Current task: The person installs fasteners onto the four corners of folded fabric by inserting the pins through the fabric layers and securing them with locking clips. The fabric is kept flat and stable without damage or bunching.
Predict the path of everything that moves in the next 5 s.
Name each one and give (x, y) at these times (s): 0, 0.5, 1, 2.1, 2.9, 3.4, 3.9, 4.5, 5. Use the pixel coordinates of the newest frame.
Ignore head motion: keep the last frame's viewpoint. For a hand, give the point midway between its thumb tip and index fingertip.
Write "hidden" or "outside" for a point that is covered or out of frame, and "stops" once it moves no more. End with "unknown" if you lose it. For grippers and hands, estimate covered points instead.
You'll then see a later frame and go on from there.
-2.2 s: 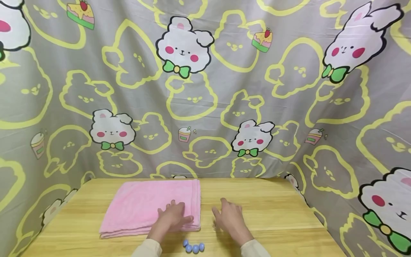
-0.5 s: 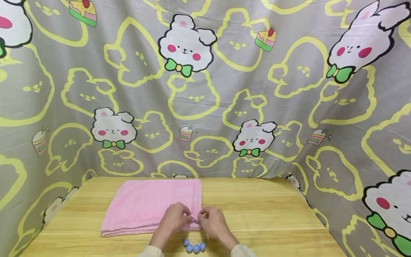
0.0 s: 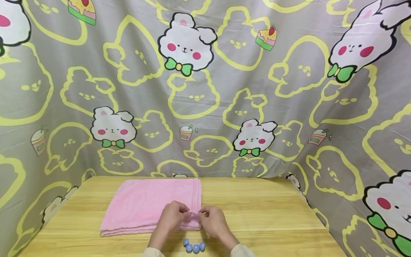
small clear fastener pin: hidden hidden hidden (218, 225) (219, 223) (204, 210) (194, 214) stops
left hand: (190, 216) (189, 213) (187, 211) (184, 209) (183, 209) (185, 209) (187, 212) (187, 212) (189, 216)
right hand: (198, 216) (208, 205) (220, 214) (221, 229) (222, 226) (206, 215) (194, 220) stops

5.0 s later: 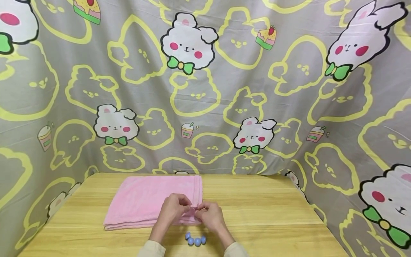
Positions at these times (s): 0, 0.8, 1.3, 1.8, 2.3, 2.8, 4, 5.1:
blue round locking clip: (187, 236) (187, 236) (187, 236) (187, 236) (187, 236) (187, 236) (188, 236) (188, 202)
left hand: (190, 210) (192, 212) (186, 215) (185, 215) (186, 216) (184, 220) (187, 237) (189, 204)

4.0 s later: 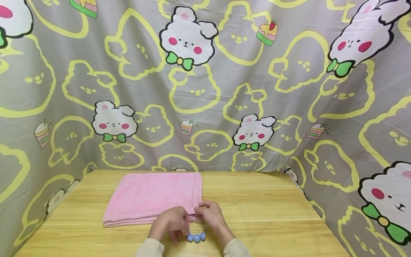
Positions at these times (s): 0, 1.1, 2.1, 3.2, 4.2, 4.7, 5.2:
blue round locking clip: (187, 233) (188, 199) hidden hidden (194, 204) stops
left hand: (187, 234) (189, 201) (190, 203) (190, 204) (192, 205) (192, 208) (190, 208)

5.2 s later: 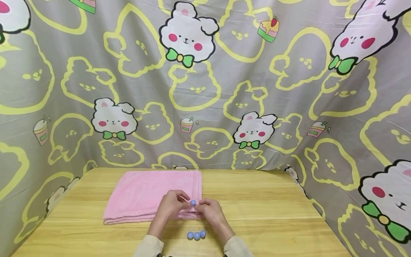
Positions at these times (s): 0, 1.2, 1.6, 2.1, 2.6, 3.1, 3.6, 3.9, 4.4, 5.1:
small clear fastener pin: hidden hidden hidden hidden hidden hidden (211, 214) (213, 214) (203, 209) (196, 206)
left hand: (190, 206) (159, 187) (149, 191) (147, 195) (149, 191) (177, 198) (189, 215) (190, 214) (186, 201) (186, 207)
right hand: (194, 209) (199, 204) (210, 199) (215, 198) (216, 203) (215, 213) (215, 216) (216, 216) (204, 212) (195, 211)

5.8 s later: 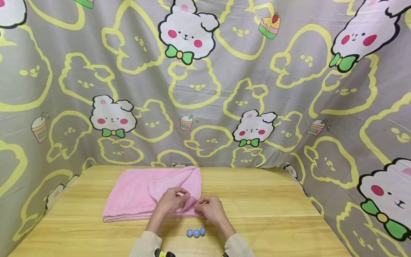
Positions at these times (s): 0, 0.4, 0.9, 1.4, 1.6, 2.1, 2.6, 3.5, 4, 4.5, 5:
blue round locking clip: (190, 233) (190, 233) (190, 233) (190, 233) (190, 233) (190, 233) (190, 220) (189, 200) stops
left hand: (189, 200) (190, 204) (189, 206) (189, 209) (186, 208) (188, 225) (191, 236) (189, 202) stops

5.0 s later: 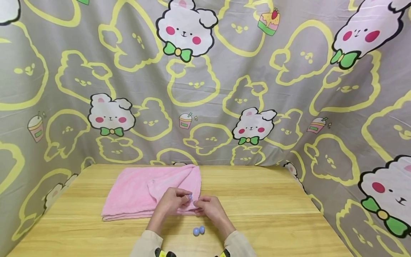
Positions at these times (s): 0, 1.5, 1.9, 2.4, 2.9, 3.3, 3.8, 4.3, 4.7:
left hand: (189, 198) (192, 203) (189, 211) (169, 188) (153, 195) (167, 192) (192, 213) (193, 212) (191, 209)

